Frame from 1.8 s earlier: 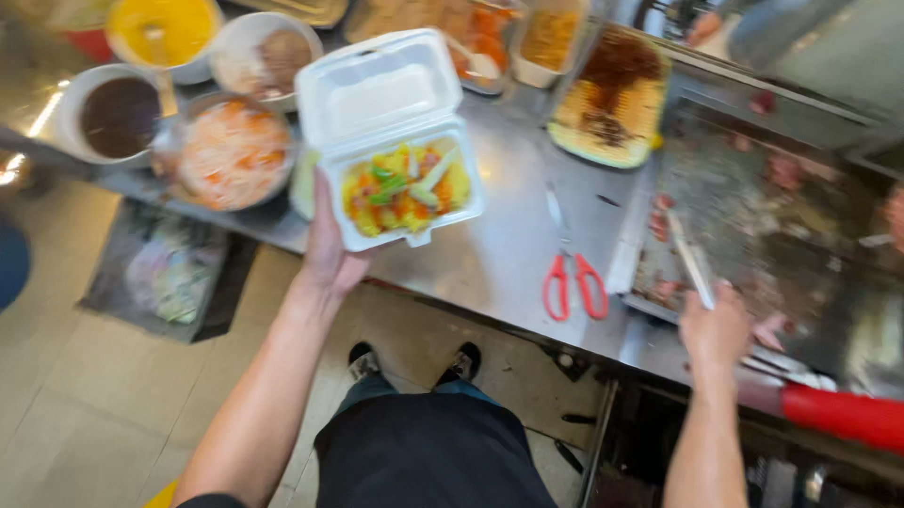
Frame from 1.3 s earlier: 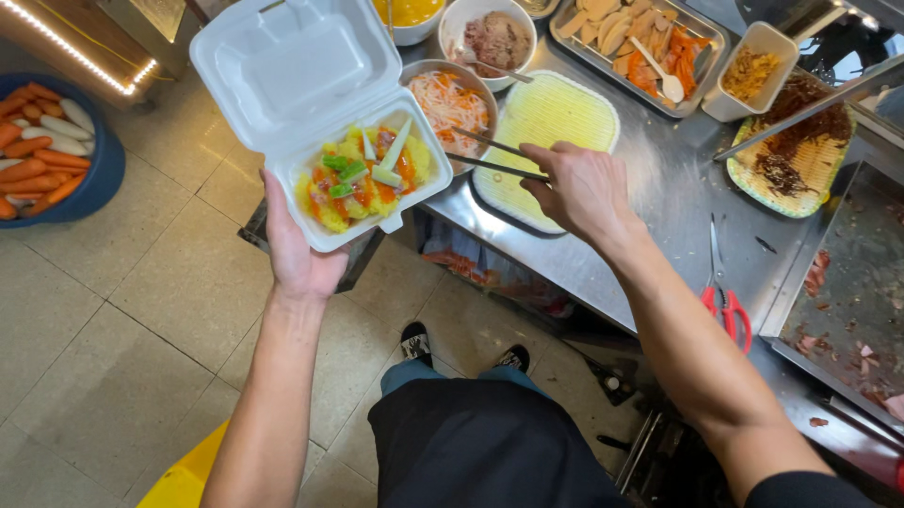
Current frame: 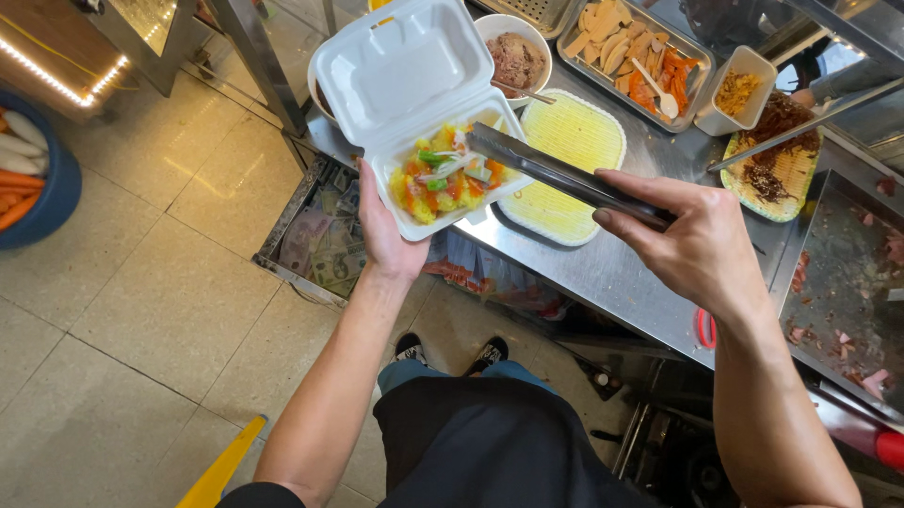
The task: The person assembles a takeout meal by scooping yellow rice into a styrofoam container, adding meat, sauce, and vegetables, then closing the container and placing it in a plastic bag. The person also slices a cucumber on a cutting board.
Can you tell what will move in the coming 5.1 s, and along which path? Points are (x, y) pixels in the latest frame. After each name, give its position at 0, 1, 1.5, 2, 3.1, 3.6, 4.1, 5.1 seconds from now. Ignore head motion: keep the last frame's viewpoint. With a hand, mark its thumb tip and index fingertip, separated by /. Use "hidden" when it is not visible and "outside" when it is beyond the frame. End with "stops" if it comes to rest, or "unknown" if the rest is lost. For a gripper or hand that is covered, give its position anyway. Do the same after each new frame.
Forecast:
white styrofoam clamshell container: (421, 124) (389, 139) (461, 92) (530, 77) (516, 33) (435, 29) (434, 31) (691, 208)
metal tongs: (568, 178) (574, 120) (594, 144) (668, 108) (628, 73) (526, 3) (535, 10) outside
pale pork roll slice: hidden hidden hidden hidden (546, 37) (443, 72) (433, 70) (652, 231)
red sausage strips: hidden hidden hidden hidden hidden outside outside (844, 203)
bunch of pickled radish and carrot shreds: (459, 152) (443, 139) (476, 135) (543, 114) (551, 59) (468, 55) (460, 53) (683, 238)
left hand: (359, 163)/(398, 128) (332, 173)/(362, 135) (403, 119)/(445, 95) (472, 98)/(504, 77) (470, 56)/(493, 39) (384, 55)/(409, 35) (376, 50)/(408, 34) (634, 188)/(664, 193)
right hand: (616, 217)/(615, 182) (618, 165)/(616, 126) (608, 195)/(613, 148) (674, 136)/(685, 122) (663, 108)/(667, 78) (529, 22)/(545, 8) (540, 34)/(548, 43) outside

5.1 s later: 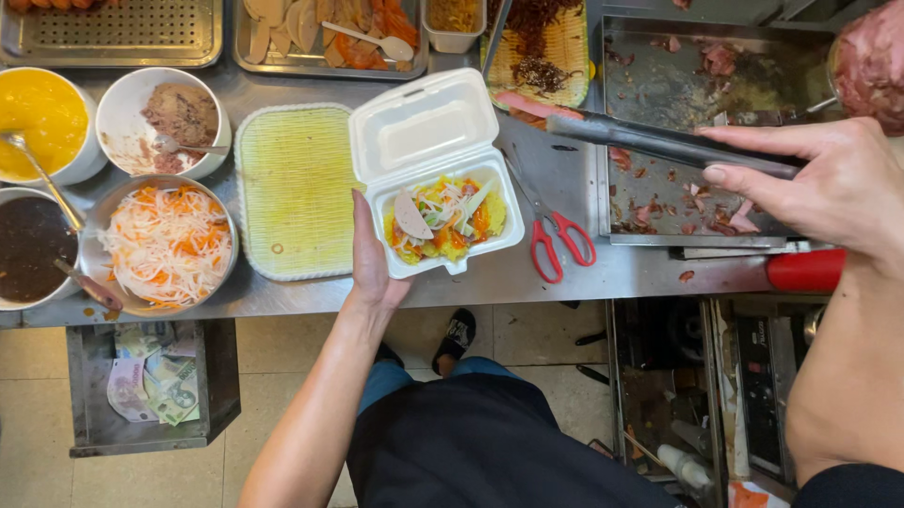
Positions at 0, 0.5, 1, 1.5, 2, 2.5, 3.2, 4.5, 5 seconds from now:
white styrofoam clamshell container: (435, 169) (471, 181) (455, 178) (445, 176) (406, 175) (382, 179) (388, 188) (393, 178) (525, 161)
metal tongs: (671, 144) (610, 221) (588, 223) (687, 165) (678, 190) stops
red-handled scissors: (547, 220) (547, 220) (547, 220) (547, 220) (548, 206) (581, 215) (452, 172) hidden (565, 238)
pale pork roll slice: (411, 216) (422, 226) (433, 237) (421, 238) (395, 231) (376, 228) (387, 236) (385, 222) (494, 214)
red sausage strips: (533, 109) (486, 229) (444, 221) (448, 214) (418, 204) (395, 206) (389, 212) (406, 198) (525, 190)
left hand: (355, 193)/(406, 166) (444, 219)/(456, 209) (416, 214)/(441, 201) (409, 209)/(431, 196) (375, 202)/(399, 185) (348, 204)/(381, 187) (372, 209)/(391, 199) (367, 201)/(392, 182) (480, 181)/(508, 170)
right hand: (713, 177)/(705, 134) (667, 246)/(644, 204) (623, 246)/(610, 207) (691, 205)/(707, 182) (564, 259)/(581, 215) (589, 230)/(605, 210) (512, 188)/(539, 162) unknown

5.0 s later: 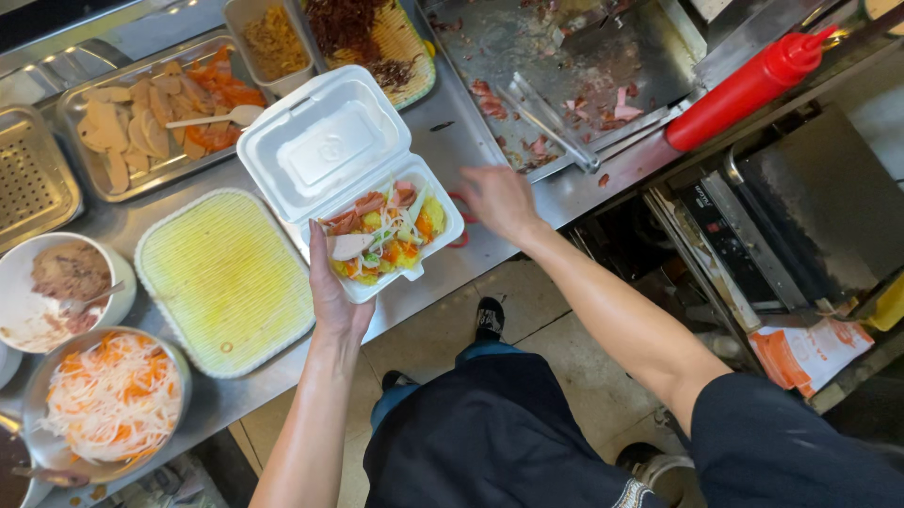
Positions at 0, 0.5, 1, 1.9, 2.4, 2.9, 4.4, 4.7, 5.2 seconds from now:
white styrofoam clamshell container: (352, 183) (409, 135) (435, 116) (363, 174) (49, 324) outside outside outside outside
metal tongs: (548, 124) (526, 121) (553, 153) (508, 166) (103, 114) outside outside outside (32, 264)
red-handled scissors: (460, 219) (421, 211) stops
pale pork roll slice: (350, 246) (411, 190) (435, 159) (367, 228) (78, 379) outside outside outside outside
red sausage strips: (367, 209) (421, 155) (443, 132) (371, 189) (55, 353) outside outside outside outside
bunch of pink roasted meat slices: (487, 99) (489, 89) (474, 119) (395, 192) (114, 320) outside outside outside outside
left hand: (311, 226)/(346, 197) (374, 176)/(399, 153) (400, 151)/(430, 132) (324, 225)/(357, 184) outside/(40, 334) outside outside outside outside
right hand: (474, 187)/(474, 166) (553, 150)/(557, 125) (600, 170)/(594, 135) (556, 180)/(535, 141) (196, 166)/(149, 91) outside outside outside (76, 280)/(48, 225)

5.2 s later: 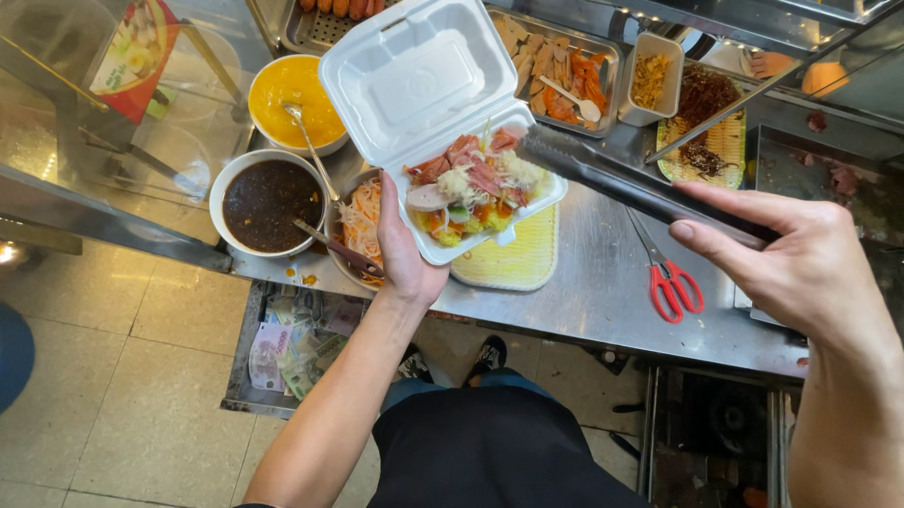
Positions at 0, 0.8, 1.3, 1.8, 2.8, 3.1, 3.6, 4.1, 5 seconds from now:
white styrofoam clamshell container: (444, 131) (426, 111) (447, 104) (462, 127) (293, 336) (253, 360) (247, 361) (267, 326) (253, 358)
metal tongs: (643, 190) outside (607, 20) (629, 175) (524, 239) (548, 251) stops
sauce ladle with brown handle: (332, 244) (332, 244) (332, 244) (332, 244) (332, 244) (368, 243) (355, 193) (420, 187) (484, 239)
pale pork roll slice: (427, 198) (405, 181) (428, 170) (439, 188) (322, 413) (295, 427) (291, 421) (314, 366) (289, 405)
red sausage strips: (431, 168) (411, 148) (432, 141) (448, 156) (311, 367) (284, 387) (280, 387) (295, 343) (266, 379)
bunch of pink roasted meat slices: (477, 165) (455, 146) (477, 136) hidden hidden hidden hidden hidden hidden
clump of pale meat floss: (480, 175) (456, 157) (479, 148) (479, 177) (352, 366) (329, 379) (320, 377) (332, 320) (314, 343)
left hand: (383, 172)/(429, 140) (365, 159)/(406, 124) (387, 150)/(428, 118) (401, 165)/(450, 136) (272, 428)/(286, 351) (240, 458)/(251, 380) (236, 451)/(251, 379) (266, 413)/(265, 346) (236, 471)/(253, 375)
right hand: (686, 228)/(689, 181) outside outside (666, 218)/(667, 169) (525, 268)/(528, 235) (380, 266)/(384, 223) (406, 178)/(400, 166) (515, 142)/(500, 148) (672, 226)/(639, 215)

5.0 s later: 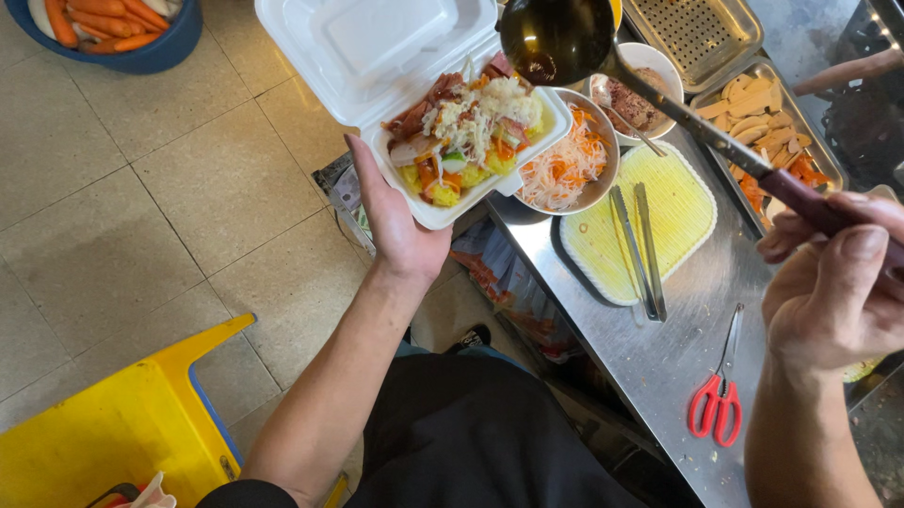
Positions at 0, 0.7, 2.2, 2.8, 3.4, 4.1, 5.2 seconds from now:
white styrofoam clamshell container: (424, 87) (409, 111) (850, 230) (821, 252) (843, 287) (794, 229) (798, 318)
metal tongs: (640, 251) (640, 251) (903, 250) outside outside (878, 239) (801, 434)
sauce ladle with brown handle: (699, 130) (576, 88) (550, 100) stops
pale pork roll slice: (410, 150) (386, 183) (741, 249) (729, 261) (743, 287) (711, 248) (697, 307)
red sausage strips: (415, 113) (403, 149) (766, 237) (755, 254) (773, 284) (737, 237) (729, 307)
clump of pale meat floss: (469, 120) (442, 164) (787, 268) (766, 284) (775, 312) (753, 267) (732, 344)
pinch of fried shallots: hidden hidden (865, 220) outside (853, 330) (743, 264) (732, 344)
left hand: (352, 146)/(397, 111) (343, 161)/(391, 128) (740, 215)/(768, 217) (729, 229)/(756, 238) (751, 252)/(775, 271) (710, 216)/(734, 218) (709, 267)/(738, 291)
right hand: (873, 239)/(838, 219) (615, 140)/(617, 125) (896, 275)/outside outside outside (876, 258)/(889, 244) (773, 466)/(796, 464)

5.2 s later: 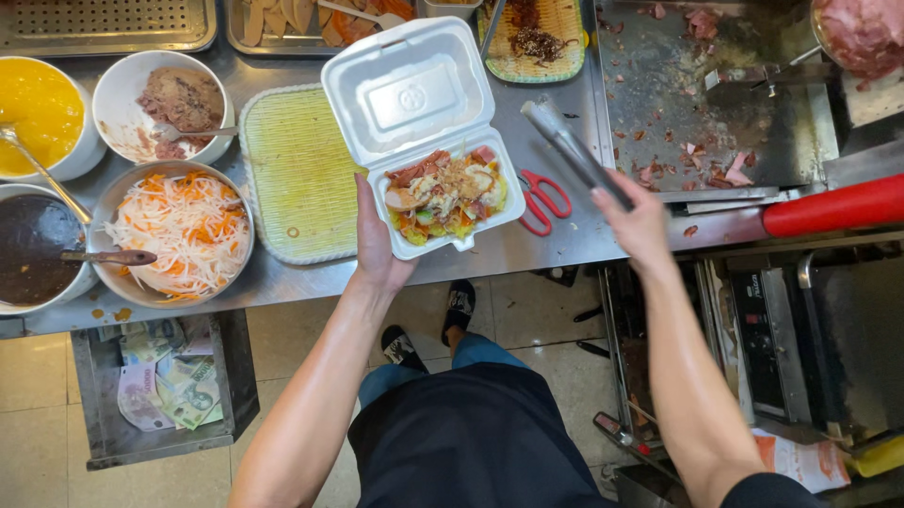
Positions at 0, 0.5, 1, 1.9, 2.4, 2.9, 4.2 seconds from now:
white styrofoam clamshell container: (424, 144) (517, 192) (522, 192) (460, 209) (441, 218) stops
metal tongs: (576, 152) (551, 160) stops
clear plastic bag: hidden hidden hidden hidden outside hidden (508, 342)
pale pork roll slice: (400, 199) (455, 221) hidden hidden hidden hidden hidden
red sausage strips: (414, 171) (479, 204) hidden hidden hidden hidden hidden
clump of pale meat floss: (449, 186) (507, 236) hidden hidden hidden hidden hidden
pinch of fried shallots: (455, 181) (510, 230) hidden hidden hidden hidden hidden
left hand: (359, 176)/(407, 149) (427, 186)/(481, 184) (461, 214)/(487, 179) (290, 298)/(315, 273) outside outside (505, 335)/(500, 332)
right hand: (591, 192)/(603, 167) (551, 122)/(522, 127) (540, 183)/(515, 167) (468, 208)/(484, 172) outside unknown

